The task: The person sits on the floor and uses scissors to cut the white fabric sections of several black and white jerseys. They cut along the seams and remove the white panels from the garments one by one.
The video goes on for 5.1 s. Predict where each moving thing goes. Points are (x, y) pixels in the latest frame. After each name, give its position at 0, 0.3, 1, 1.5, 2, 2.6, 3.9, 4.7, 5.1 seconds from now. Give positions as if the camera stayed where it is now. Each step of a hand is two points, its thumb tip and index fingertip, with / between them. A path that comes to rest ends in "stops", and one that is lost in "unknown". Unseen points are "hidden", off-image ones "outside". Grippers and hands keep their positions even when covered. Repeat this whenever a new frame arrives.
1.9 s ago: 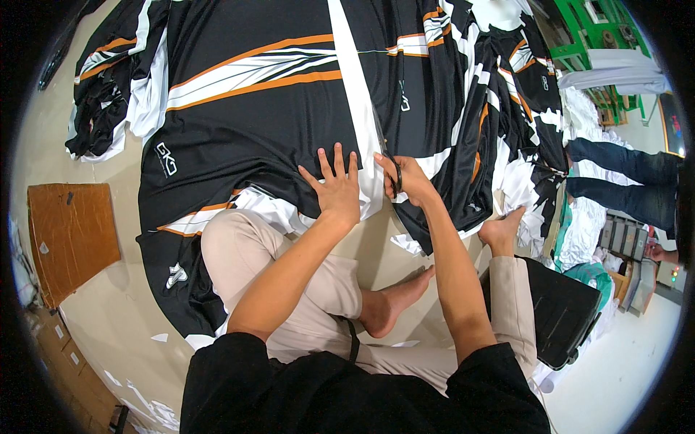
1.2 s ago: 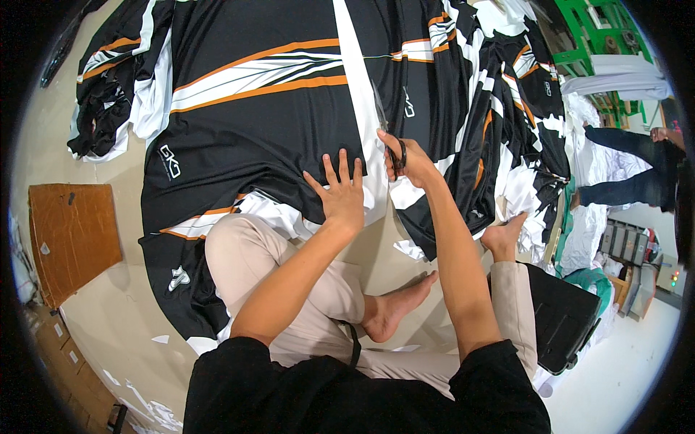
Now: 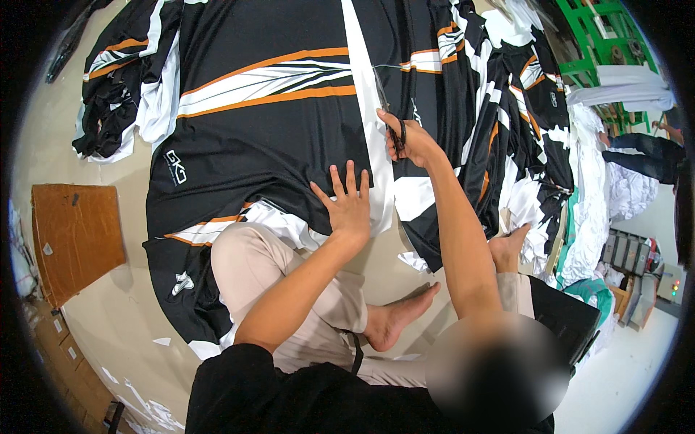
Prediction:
black-handled scissors: (390, 116) (387, 114) (383, 93) (380, 85) (379, 70) (373, 53) (367, 27) (362, 14) (362, 16)
right hand: (380, 112)/(389, 136) (376, 110)/(387, 132) (372, 90)/(383, 113) (370, 83)/(383, 105) (366, 68)/(380, 90) (363, 52)/(376, 76) (358, 24)/(370, 48) (353, 13)/(366, 36) (351, 13)/(366, 32)

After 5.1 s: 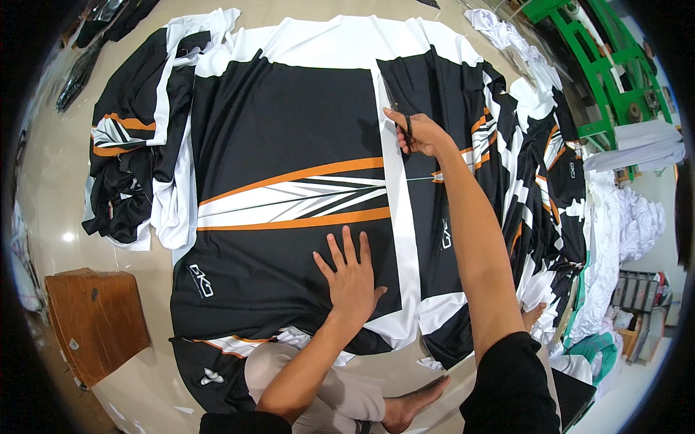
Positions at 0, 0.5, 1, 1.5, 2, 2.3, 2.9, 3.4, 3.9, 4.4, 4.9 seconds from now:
black-handled scissors: (397, 111) (395, 100) (390, 86) (389, 88) (383, 68) (384, 68) (377, 44) (375, 32) (381, 46) (451, 268) (493, 307)
black jersey panel with orange stripe: (291, 222) (291, 222) (291, 222) (291, 222) (291, 222) (291, 222) (291, 222) (291, 222) (291, 222) (282, 207) (296, 215)
left hand: (381, 289)/(361, 235) (385, 294)/(365, 241) (386, 296)/(365, 242) (387, 297)/(366, 243) (388, 303)/(371, 249) (393, 300)/(372, 246) (393, 298)/(366, 247) (386, 298)/(351, 252) (373, 284)/(339, 252) (332, 264)/(293, 233) (294, 296)/(285, 275)
right hand: (386, 109)/(400, 130) (384, 97)/(396, 118) (381, 82)/(393, 103) (376, 85)/(390, 103) (377, 61)/(386, 86) (376, 60)/(386, 83) (371, 36)/(381, 57) (368, 23)/(375, 43) (389, 48)/(380, 52) (448, 277)/(445, 285) (490, 319)/(478, 329)

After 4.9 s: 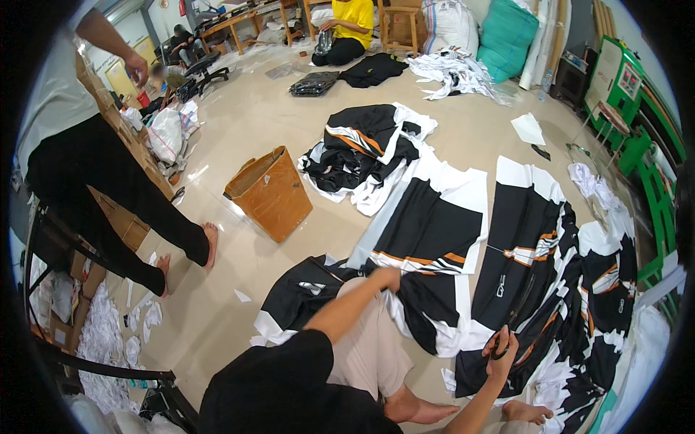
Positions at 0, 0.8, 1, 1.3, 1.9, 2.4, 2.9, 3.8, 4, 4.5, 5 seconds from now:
black-handled scissors: (508, 332) (534, 343) (545, 354) (529, 363) (507, 379) (474, 412) (428, 413) (400, 407) stops
large black-and-white jersey fabric sheet: (554, 289) (554, 289) (548, 302) (548, 304) (517, 284) (481, 263) (479, 273) (495, 303) (490, 304) (484, 314) (487, 308)
black jersey panel with orange stripe: (407, 258) (369, 154) stops
left hand: (384, 289)/(385, 277) (438, 284)/(438, 256) (466, 370)/(478, 341) (406, 278)/(411, 275) (418, 309)/(429, 278) (424, 278)/(428, 267) (378, 255)/(380, 244) (412, 367)/(413, 360) (460, 306)/(461, 302) (387, 215)/(379, 200) (410, 206)/(409, 190)
right hand: (503, 326)/(492, 338) (526, 346)/(514, 354) (531, 356)/(520, 366) (518, 363)/(512, 379) (498, 375)/(494, 390) (471, 410)/(476, 421) (414, 420)/(429, 422) (478, 355)/(502, 339) (481, 362)/(491, 356) (517, 318)/(535, 304) (493, 261)/(506, 255)

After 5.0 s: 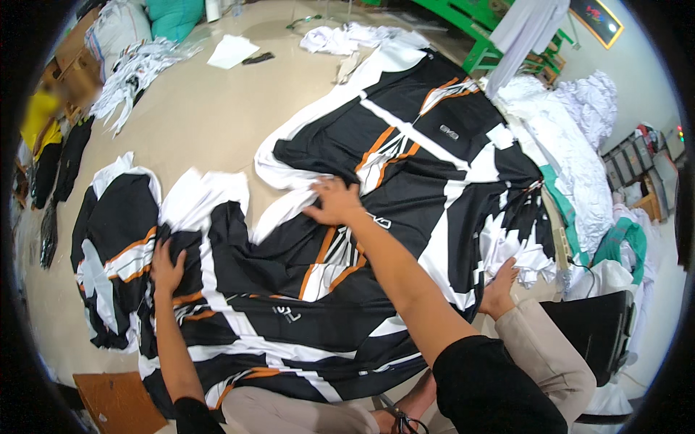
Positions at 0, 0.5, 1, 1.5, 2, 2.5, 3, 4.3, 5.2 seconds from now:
black-handled scissors: (397, 417) (397, 417) (397, 417) (397, 417) (397, 417) (397, 417) (406, 410) (391, 393) (359, 370)
large black-and-white jersey fabric sheet: (358, 255) (410, 289) (308, 200) (313, 185) (326, 205) (328, 251) stops
left hand: (190, 257)/(175, 241) (234, 391)/(225, 379) (182, 165)/(162, 148) (242, 317)/(208, 287) (251, 361)/(206, 330) (295, 325)/(260, 289) (351, 337)/(335, 290) (329, 343)/(287, 296) unknown
right hand: (311, 216)/(319, 191) (418, 330)/(404, 327) (299, 127)/(309, 93) (413, 258)/(418, 232) (440, 287)/(446, 261) (395, 368)/(402, 342) (396, 426)/(409, 404) (403, 397)/(397, 405) (359, 381)/(364, 391)

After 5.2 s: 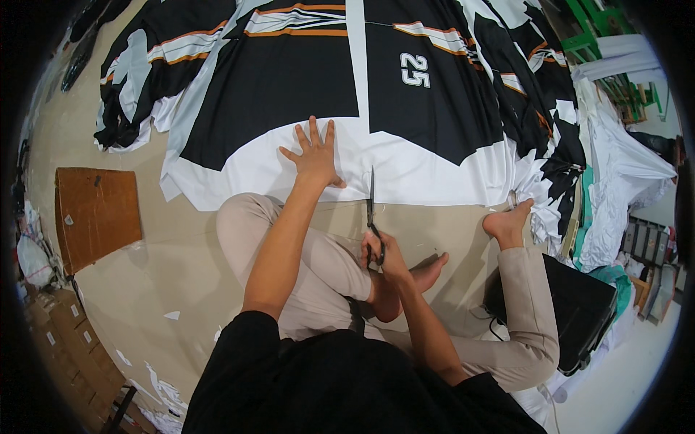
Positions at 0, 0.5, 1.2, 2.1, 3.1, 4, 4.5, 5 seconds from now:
black-handled scissors: (371, 219) (373, 226) (372, 198) (405, 217) (376, 182) (374, 156) (373, 139) (372, 119)
right hand: (368, 230)/(365, 247) (367, 238)/(369, 255) (366, 207)/(368, 226) (399, 225)/(395, 243) (366, 186)/(374, 208) (363, 159)/(370, 181) (362, 141)/(369, 163) (362, 120)/(368, 143)

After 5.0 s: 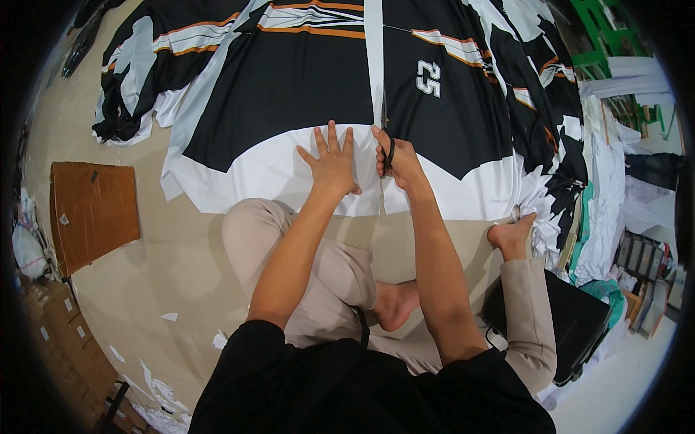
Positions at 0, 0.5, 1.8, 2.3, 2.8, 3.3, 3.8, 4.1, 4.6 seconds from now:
black-handled scissors: (386, 127) (386, 109) (385, 73) (384, 64) (383, 54) (386, 40) (387, 24) (384, 24) (384, 18)
right hand: (376, 128)/(380, 152) (376, 108)/(381, 132) (375, 69)/(380, 93) (373, 62)/(379, 84) (371, 50)/(379, 69) (375, 34)/(381, 53) (376, 21)/(383, 40) (375, 19)/(381, 39) (374, 13)/(380, 32)

